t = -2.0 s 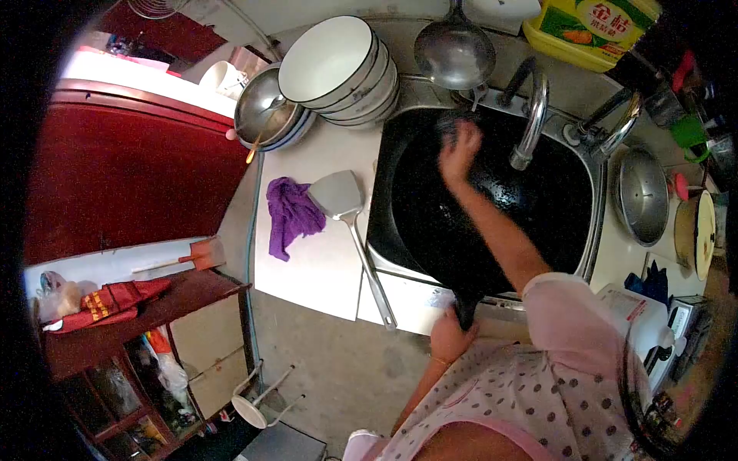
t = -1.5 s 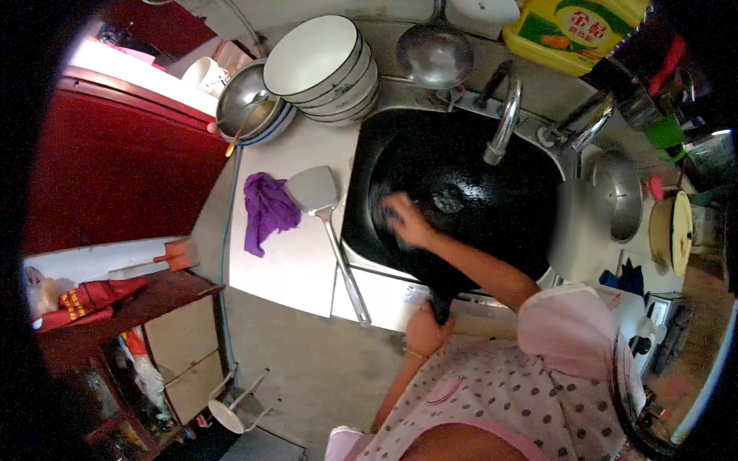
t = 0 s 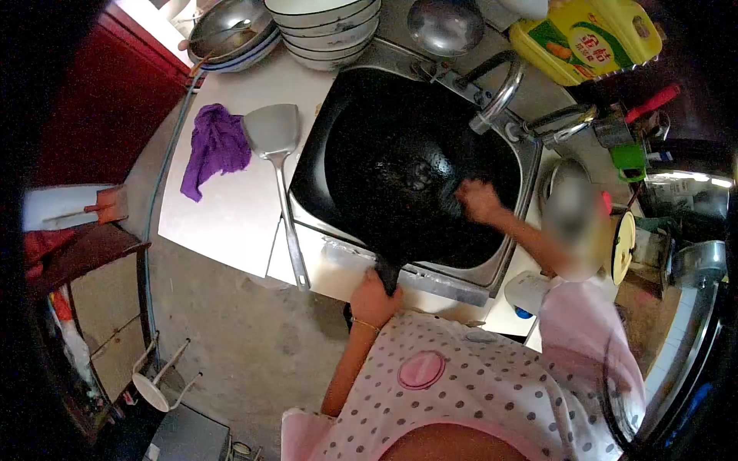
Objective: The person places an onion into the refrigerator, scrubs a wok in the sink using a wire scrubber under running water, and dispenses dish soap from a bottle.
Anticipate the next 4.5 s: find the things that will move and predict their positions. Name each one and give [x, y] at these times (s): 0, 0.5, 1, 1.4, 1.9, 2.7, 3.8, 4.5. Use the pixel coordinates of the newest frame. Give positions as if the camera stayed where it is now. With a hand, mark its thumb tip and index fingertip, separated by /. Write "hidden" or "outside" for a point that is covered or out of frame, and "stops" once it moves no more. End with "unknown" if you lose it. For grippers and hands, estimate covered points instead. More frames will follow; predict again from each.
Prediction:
steel wire scrubber: [460, 198] [373, 210] [399, 207] [366, 210] [397, 205] [390, 205] [438, 145] [382, 168]
right hand: [463, 209]/[453, 192] [398, 216]/[378, 202] [424, 208]/[406, 194] [395, 211]/[379, 197] [421, 200]/[406, 185] [411, 186]/[405, 179] [408, 176]/[401, 166] [398, 183]/[390, 172]

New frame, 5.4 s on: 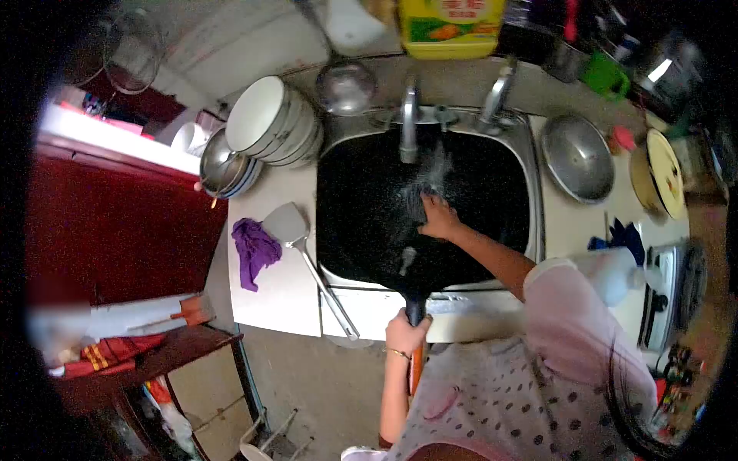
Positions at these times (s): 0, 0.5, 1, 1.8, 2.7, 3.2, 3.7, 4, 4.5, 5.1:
steel wire scrubber: [417, 202] [424, 198] [424, 198] [424, 198] [424, 198] [424, 198] [424, 198] [424, 198] [423, 199] [518, 180]
white dish soap pump bottle: [608, 274] [608, 274] [602, 280] [562, 287] [484, 304] [481, 297] [320, 374] [308, 397] stops
left hand: [430, 317]/[414, 316] [431, 323]/[411, 324] [433, 327]/[408, 327] [537, 333]/[513, 295] [491, 347]/[471, 312] [482, 344]/[460, 308] [349, 390]/[326, 378] [332, 408]/[311, 399] [339, 408]/[320, 401] [339, 406]/[315, 400]
right hand: [423, 229]/[420, 199] [634, 328]/[657, 316] [595, 293]/[635, 259] [561, 314]/[600, 260] [472, 185]/[484, 177] [495, 170]/[492, 167] [399, 310]/[411, 310] [422, 353]/[433, 354] [423, 216]/[425, 191] [523, 190]/[536, 169]

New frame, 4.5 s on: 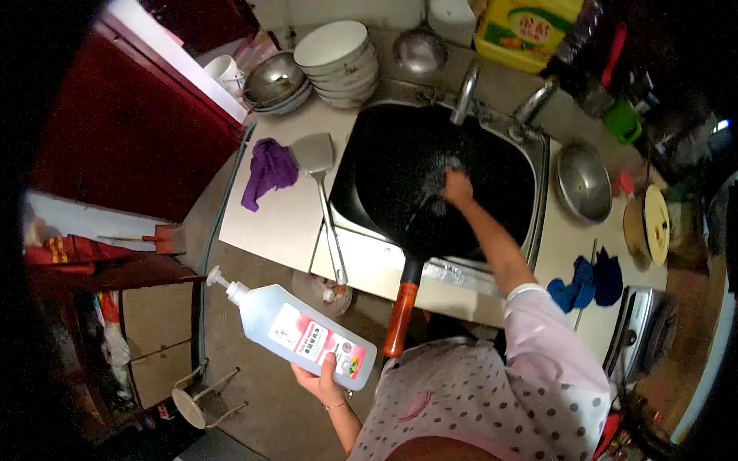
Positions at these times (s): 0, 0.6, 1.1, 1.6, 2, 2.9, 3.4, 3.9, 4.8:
black wok with wooden handle: [427, 184] [427, 184] [427, 184] [486, 202] [509, 221] [523, 225] [520, 233] [520, 234] [490, 213]
steel wire scrubber: [445, 176] [536, 178] hidden hidden hidden [455, 168] stops
white dish soap pump bottle: [304, 335] [306, 329] [302, 329] [297, 323] [295, 319] [308, 321] [275, 248] [274, 222] [274, 222]
left hand: [327, 354]/[304, 344] [331, 350]/[303, 339] [322, 350]/[300, 340] [315, 346]/[290, 333] [312, 345]/[288, 330] [326, 346]/[305, 329] [312, 275]/[273, 259] [326, 295]/[285, 284] [552, 299]/[546, 304]
right hand: [442, 191]/[449, 170] [542, 190]/[557, 176] [423, 302]/[406, 306] [458, 315]/[457, 317] [461, 344]/[467, 340] [481, 368]/[495, 355] [478, 370]/[488, 357] [483, 372]/[494, 356] [572, 356]/[552, 349]

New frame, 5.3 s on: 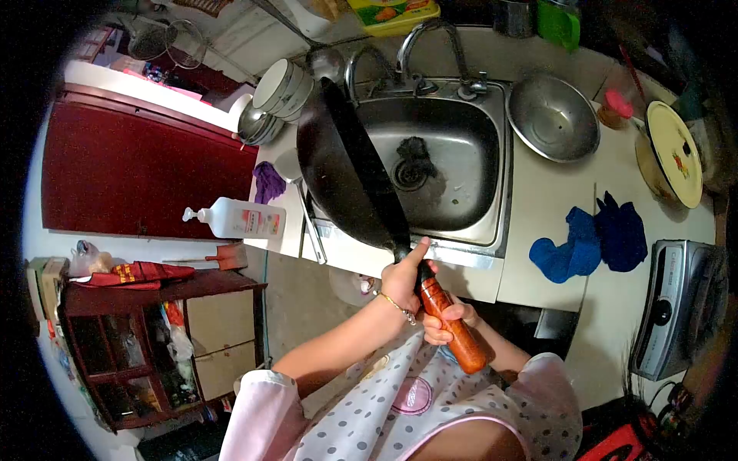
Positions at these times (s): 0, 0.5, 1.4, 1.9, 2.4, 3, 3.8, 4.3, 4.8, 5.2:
black wok with wooden handle: [349, 171] [357, 175] [404, 161] [381, 165] [379, 170] [367, 164] [338, 166] stops
white dish soap pump bottle: [243, 219] [243, 219] [243, 219] [243, 219] [243, 219] [243, 219] [228, 224] [310, 269] [308, 245] [302, 234]
left hand: [425, 238]/[423, 255] [420, 247]/[421, 255] [387, 235]/[396, 235] [361, 239]/[387, 245] [260, 242]/[295, 220] [241, 259]/[222, 257] [220, 248]/[220, 228] [301, 288]/[315, 267] [302, 264]/[319, 243] [293, 254]/[313, 235]
right hand: [450, 314]/[423, 300] [439, 315]/[419, 310] [381, 292]/[397, 264] [372, 282]/[387, 261] [376, 277]/[391, 267] [358, 275]/[379, 270] [181, 219]/[162, 198] [299, 174]/[307, 180] [318, 158]/[322, 162] [313, 150]/[318, 153]

